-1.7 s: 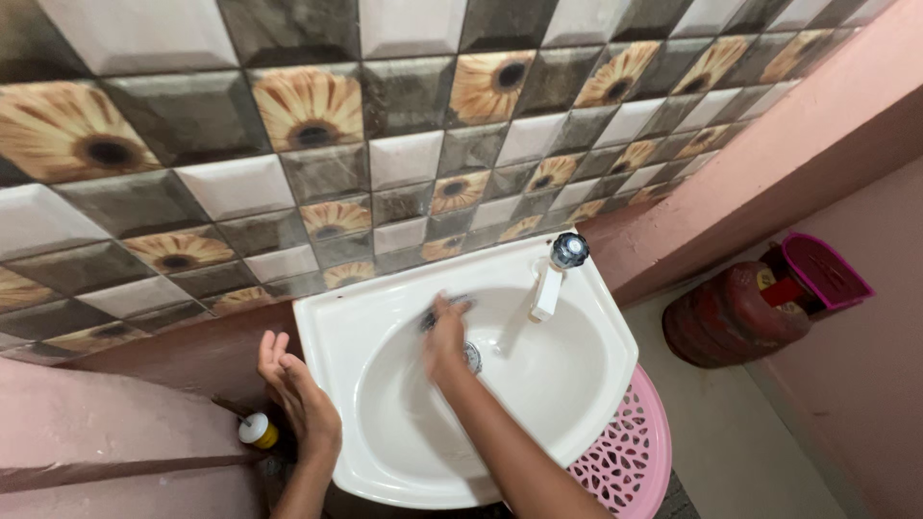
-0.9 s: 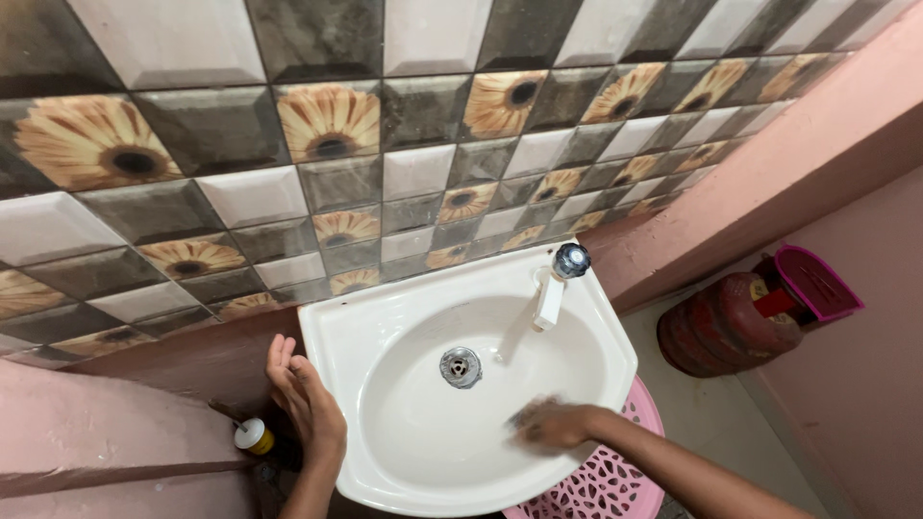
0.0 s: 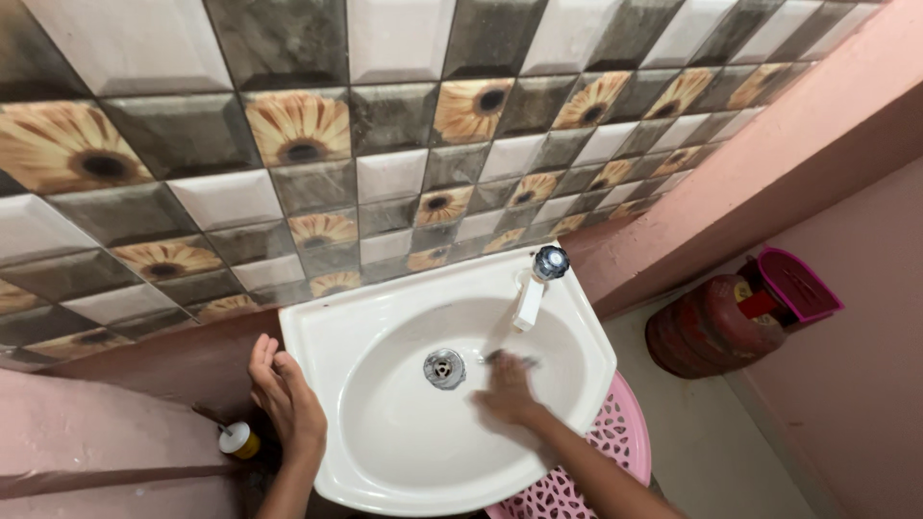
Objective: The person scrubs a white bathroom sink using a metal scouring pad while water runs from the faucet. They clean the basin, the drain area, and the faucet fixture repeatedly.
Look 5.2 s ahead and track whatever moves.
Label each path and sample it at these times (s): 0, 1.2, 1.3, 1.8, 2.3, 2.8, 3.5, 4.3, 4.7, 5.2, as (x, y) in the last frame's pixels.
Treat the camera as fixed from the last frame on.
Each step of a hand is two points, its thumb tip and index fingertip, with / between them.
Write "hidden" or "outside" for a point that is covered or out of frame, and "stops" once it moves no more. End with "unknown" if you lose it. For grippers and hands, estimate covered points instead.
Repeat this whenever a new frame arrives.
metal scouring pad: (508, 359) (488, 345) (445, 357) (543, 407) (550, 303) (566, 282) (592, 361) (357, 418) (350, 317) (509, 275)
left hand: (281, 355)/(265, 337) (286, 353)/(268, 339) (288, 351)/(271, 339) (286, 351)/(268, 339) (290, 349)/(272, 341) (290, 352)/(269, 344) (280, 348)/(264, 342) (212, 383)/(237, 359) (287, 360)/(274, 345) (306, 356)/(284, 340)
right hand: (469, 392)/(491, 354) (449, 369)/(466, 341) (407, 357)/(423, 343) (549, 426)/(533, 423) (576, 337)/(534, 316) (556, 305)/(550, 288) (599, 385)/(576, 364) (350, 468)/(339, 425) (346, 350)/(343, 316) (487, 271)/(516, 261)

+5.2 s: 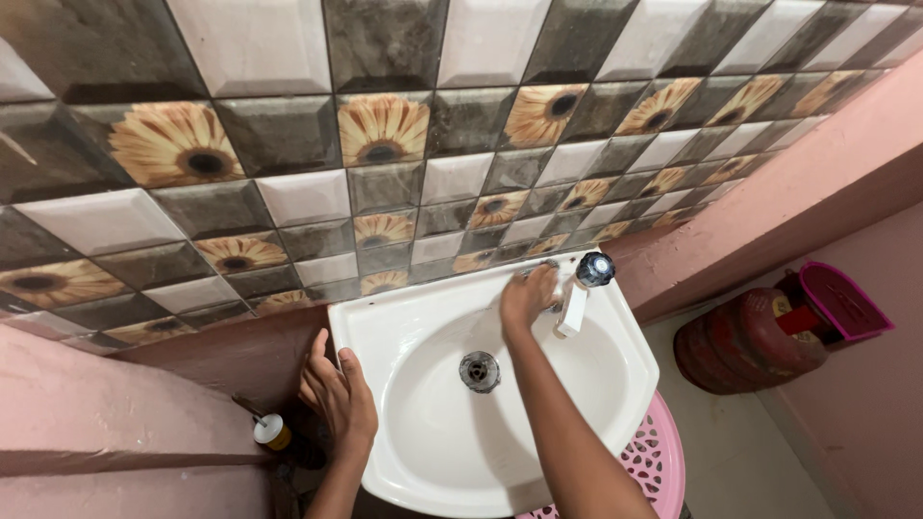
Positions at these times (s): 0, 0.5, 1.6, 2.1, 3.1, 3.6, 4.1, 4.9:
metal scouring pad: (541, 280) (389, 401) (526, 312) (523, 459) (565, 363) (495, 408) (431, 469) (436, 385)
right hand: (518, 275)/(548, 266) (395, 436)/(375, 398) (504, 298)/(540, 314) (519, 455)/(507, 460) (535, 407)/(547, 359) (481, 428)/(474, 415) (436, 485)/(438, 484) (411, 381)/(426, 376)

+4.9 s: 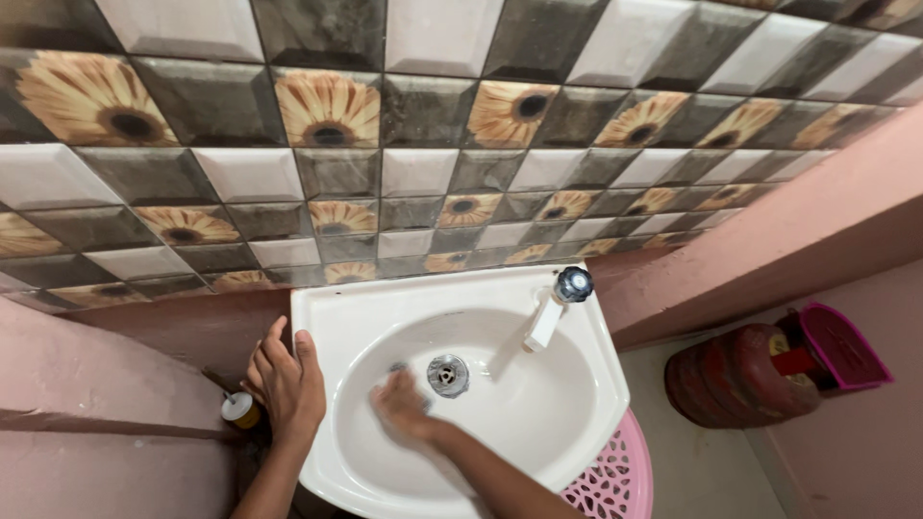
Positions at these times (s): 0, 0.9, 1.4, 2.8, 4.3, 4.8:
metal scouring pad: (407, 383) (419, 473) (454, 470) (475, 485) (589, 310) (590, 339)
right hand: (380, 376)/(398, 374) (421, 455)/(398, 463) (454, 453)/(439, 455) (471, 460)/(446, 482) (578, 338)/(573, 312) (595, 366)/(577, 342)

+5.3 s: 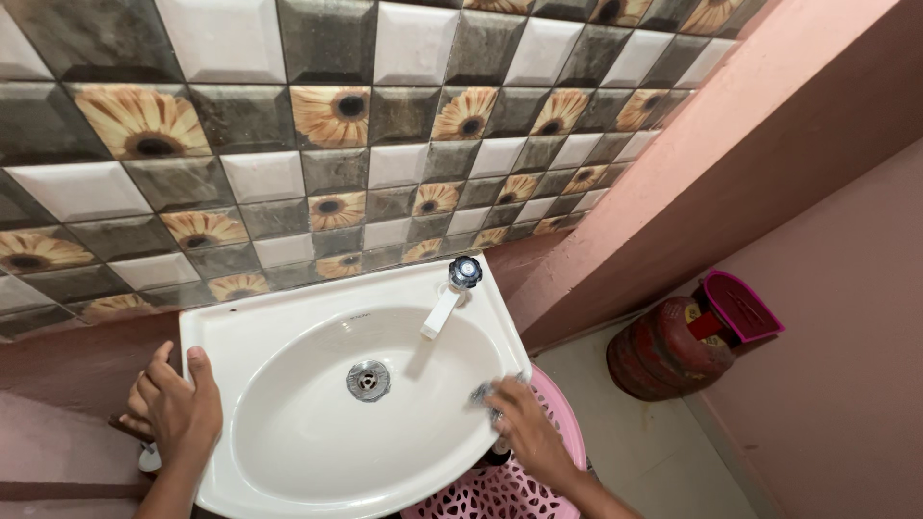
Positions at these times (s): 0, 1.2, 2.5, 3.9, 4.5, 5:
metal scouring pad: (490, 399) (488, 298) (427, 312) (465, 338) (427, 312) (421, 344)
right hand: (501, 418)/(485, 399) (479, 317)/(476, 294) (436, 340)/(428, 319) (500, 354)/(459, 341) (443, 338)/(429, 317) (429, 369)/(416, 343)

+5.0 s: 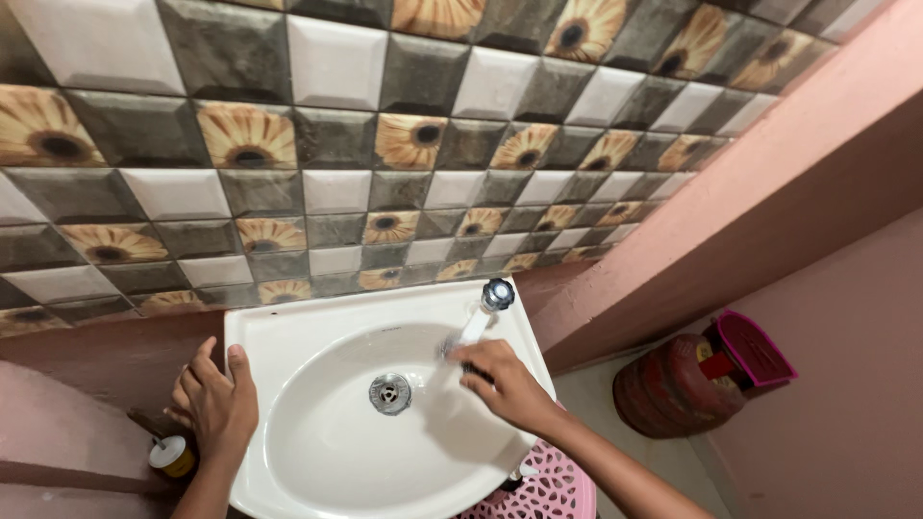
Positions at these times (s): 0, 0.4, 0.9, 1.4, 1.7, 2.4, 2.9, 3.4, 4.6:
metal scouring pad: (459, 356) (453, 319) (456, 317) (452, 336) (476, 310) (491, 333) (467, 341) (470, 309) (497, 296)
right hand: (465, 381)/(453, 354) (459, 326)/(464, 316) (462, 325)/(468, 324) (444, 361)/(441, 347) (488, 316)/(475, 310) (499, 325)/(499, 312) (491, 332)/(484, 322) (478, 331)/(474, 311) (493, 331)/(485, 310)

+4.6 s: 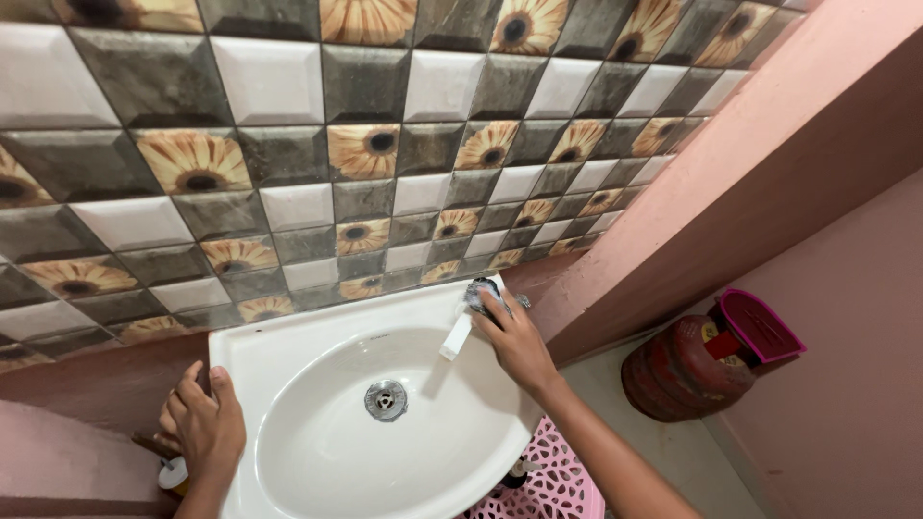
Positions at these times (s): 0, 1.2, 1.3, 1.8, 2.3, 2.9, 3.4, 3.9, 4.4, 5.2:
metal scouring pad: (486, 297) (497, 324) (501, 317) (512, 347) (516, 356) (507, 331) (508, 329) (522, 356) (454, 485) (431, 504)
left hand: (221, 370)/(200, 368) (225, 374)/(197, 372) (226, 374)/(197, 374) (220, 370)/(190, 367) (211, 372)/(187, 378) (215, 374)/(191, 371) (216, 376)/(189, 373) (216, 375)/(195, 372) (212, 376)/(196, 376) (173, 390)/(191, 386)
right hand: (485, 333)/(474, 312) (504, 329)/(487, 319) (507, 322)/(490, 312) (514, 369)/(500, 351) (518, 376)/(511, 352) (494, 350)/(488, 327) (508, 353)/(496, 334) (519, 383)/(510, 361) (448, 516)/(440, 483) outside/(426, 511)

